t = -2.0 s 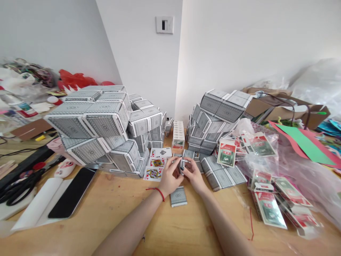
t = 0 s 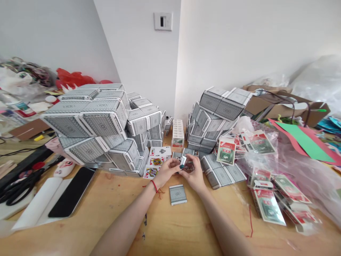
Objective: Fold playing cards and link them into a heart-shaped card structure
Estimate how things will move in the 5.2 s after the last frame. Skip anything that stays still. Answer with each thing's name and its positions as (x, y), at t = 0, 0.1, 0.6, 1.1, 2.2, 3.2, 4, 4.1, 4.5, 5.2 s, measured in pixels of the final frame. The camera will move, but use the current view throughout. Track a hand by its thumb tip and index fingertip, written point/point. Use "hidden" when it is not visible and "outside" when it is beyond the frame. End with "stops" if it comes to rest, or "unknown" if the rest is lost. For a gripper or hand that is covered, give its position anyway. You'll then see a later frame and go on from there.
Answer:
folded black spades number card: hidden hidden (187, 162) (185, 161) (185, 163) (183, 161) hidden hidden hidden (180, 161)
left hand: (181, 168)/(180, 163) (181, 168)/(178, 159) (183, 171)/(180, 156) (181, 172)/(181, 158) (179, 171)/(181, 158) (178, 170)/(179, 157) (178, 165)/(181, 165) (178, 165)/(180, 165) (176, 163)/(177, 161) (176, 164)/(176, 169)
right hand: (180, 171)/(186, 156) (181, 170)/(188, 154) (192, 165)/(188, 155) (187, 163)/(185, 159) (187, 164)/(187, 166) (184, 167)/(183, 162) (183, 167)/(181, 164) (183, 167)/(180, 164) (182, 168)/(180, 165) (178, 171)/(180, 169)

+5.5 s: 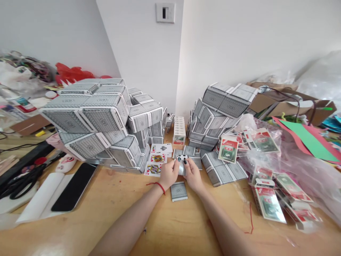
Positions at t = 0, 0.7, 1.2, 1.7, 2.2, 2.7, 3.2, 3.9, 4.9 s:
folded grey-backed playing card: (181, 168) (194, 150) (196, 163) stops
red queen playing card: (153, 169) (153, 169) (153, 169) (153, 169) (153, 169) (154, 168) (189, 167) (181, 167) (181, 165)
ace of spades playing card: (163, 149) (163, 149) (163, 149) (165, 150) (163, 150) (163, 150) (163, 150) (163, 149) (176, 156)
left hand: (178, 162)/(176, 172) (173, 161)/(175, 172) (173, 162)/(173, 162) (167, 160)/(168, 152) (168, 162)/(168, 152) (165, 169)/(168, 158) (183, 172)/(192, 161) (168, 159)/(166, 150) (171, 161)/(173, 158)
right hand: (184, 163)/(183, 166) (194, 157)/(194, 159) (178, 170)/(180, 176) (178, 169)/(179, 176) (178, 168)/(179, 176) (177, 168)/(179, 176) (189, 160)/(186, 167) (183, 164)/(181, 159) (185, 162)/(183, 158)

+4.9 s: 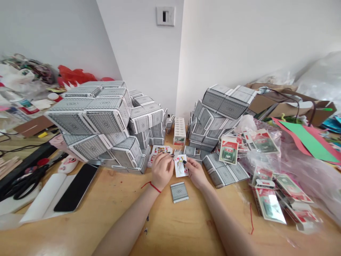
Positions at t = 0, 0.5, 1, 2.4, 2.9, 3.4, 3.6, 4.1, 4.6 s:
red queen playing card: (181, 166) (185, 168) (180, 163) hidden hidden hidden hidden hidden (175, 160)
ace of spades playing card: (177, 156) (185, 160) (187, 165) (183, 162) stops
left hand: (171, 162)/(174, 159) (182, 169)/(185, 162) (178, 163)/(179, 157) (176, 161)/(175, 164) (176, 160)/(174, 165) (175, 160)/(175, 165) (175, 160)/(175, 165) (175, 161)/(174, 166) (173, 157)/(172, 166)

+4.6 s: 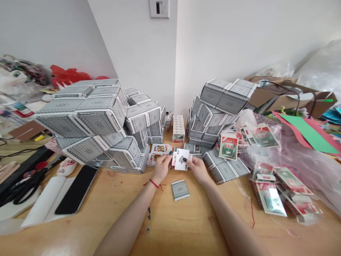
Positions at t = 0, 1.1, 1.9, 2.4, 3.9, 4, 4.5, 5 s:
red queen playing card: (174, 159) (190, 161) (189, 161) hidden hidden hidden hidden (185, 162)
left hand: (172, 156)/(172, 164) (180, 161)/(180, 161) (179, 159)/(176, 163) (175, 159)/(175, 164) (181, 165)/(183, 166) (181, 165)/(182, 166) (173, 161)/(175, 166) (172, 160)/(174, 166)

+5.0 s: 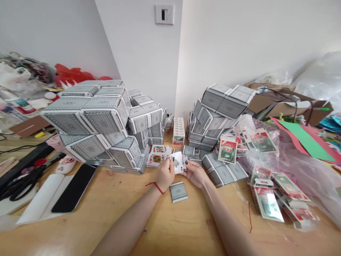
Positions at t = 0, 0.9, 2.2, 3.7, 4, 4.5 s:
ace of spades playing card: (177, 163) (178, 166) (180, 165) (181, 169) stops
left hand: (172, 162)/(173, 168) (179, 164)/(182, 163) (175, 161)/(176, 157) (174, 164)/(178, 164) (176, 166)/(180, 166) (179, 165)/(180, 165)

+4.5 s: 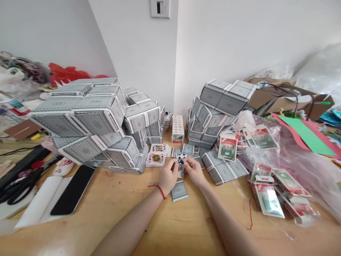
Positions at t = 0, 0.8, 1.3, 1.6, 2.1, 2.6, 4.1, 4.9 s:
ace of spades playing card: (180, 170) (178, 168) (177, 168) (178, 167) (179, 158) (179, 165) (177, 169) (178, 169)
left hand: (178, 164)/(180, 164) (175, 160)/(175, 165) (172, 159)/(172, 167) (176, 162)/(178, 158) (172, 159)/(172, 158) (173, 161)/(175, 161) (170, 163)/(174, 163) (175, 161)/(176, 158)
right hand: (182, 162)/(181, 164) (180, 168)/(175, 167) (179, 168)/(174, 167) (181, 163)/(180, 164) (184, 160)/(184, 155) (182, 161)/(180, 161) (181, 164)/(181, 163) (180, 163)/(176, 164)

